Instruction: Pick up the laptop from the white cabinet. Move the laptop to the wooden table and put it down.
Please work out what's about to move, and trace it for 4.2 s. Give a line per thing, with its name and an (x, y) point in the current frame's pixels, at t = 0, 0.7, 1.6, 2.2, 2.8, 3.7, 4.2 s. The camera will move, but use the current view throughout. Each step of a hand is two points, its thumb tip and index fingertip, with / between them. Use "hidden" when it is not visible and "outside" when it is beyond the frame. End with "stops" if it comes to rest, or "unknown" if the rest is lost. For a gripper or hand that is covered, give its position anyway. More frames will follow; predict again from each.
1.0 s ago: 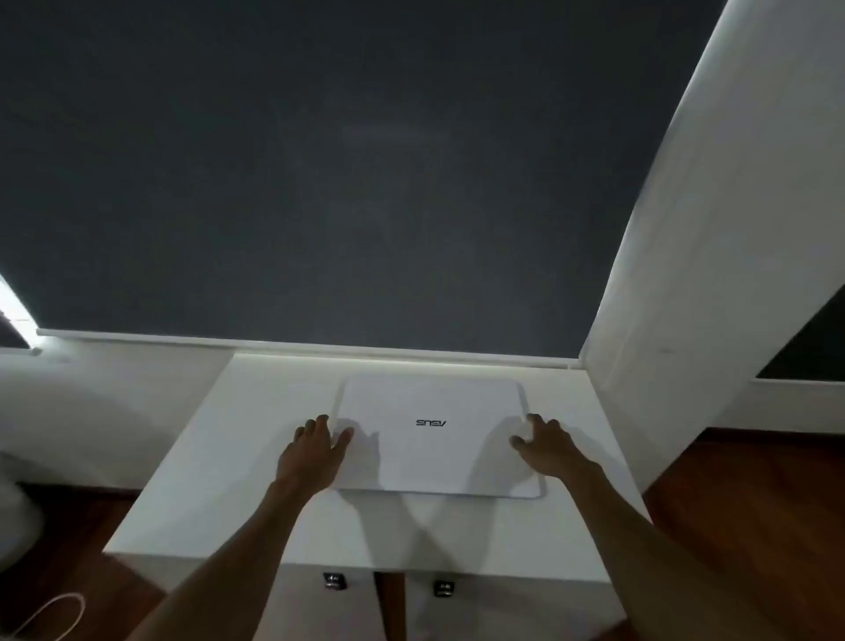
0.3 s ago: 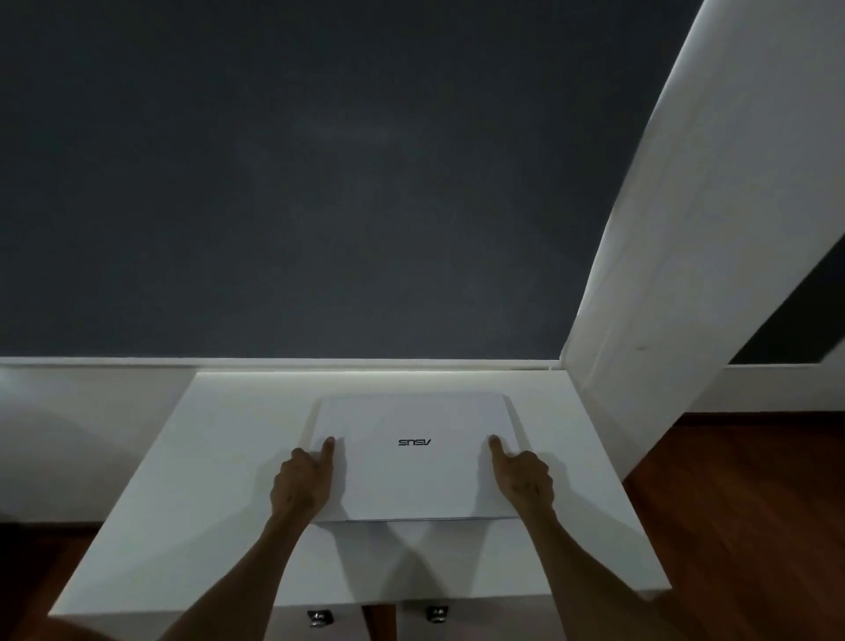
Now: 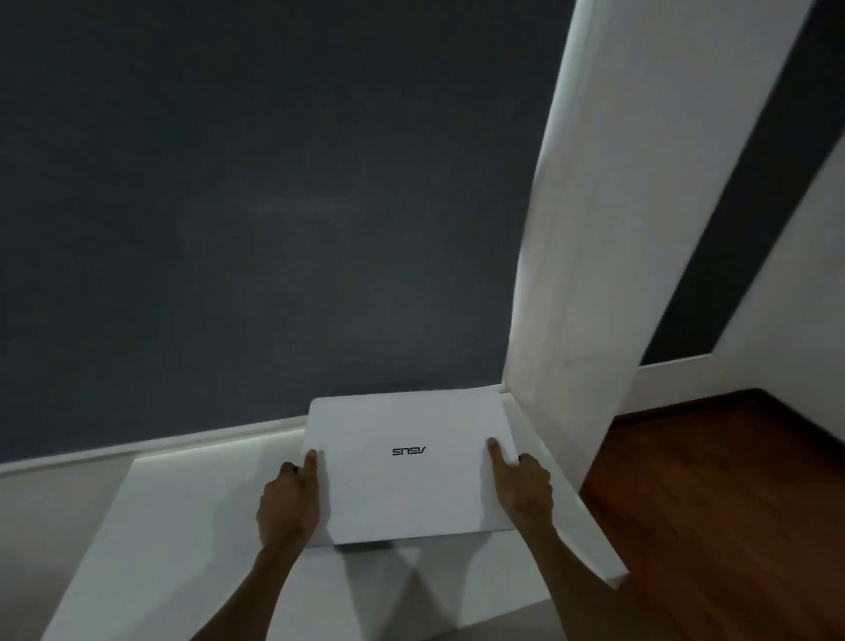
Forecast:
white ASUS laptop: (409, 464) (827, 557) outside outside outside outside outside
left hand: (309, 453)/(307, 489) (671, 452)/(646, 475) outside outside outside outside outside
right hand: (493, 439)/(512, 467) outside unknown

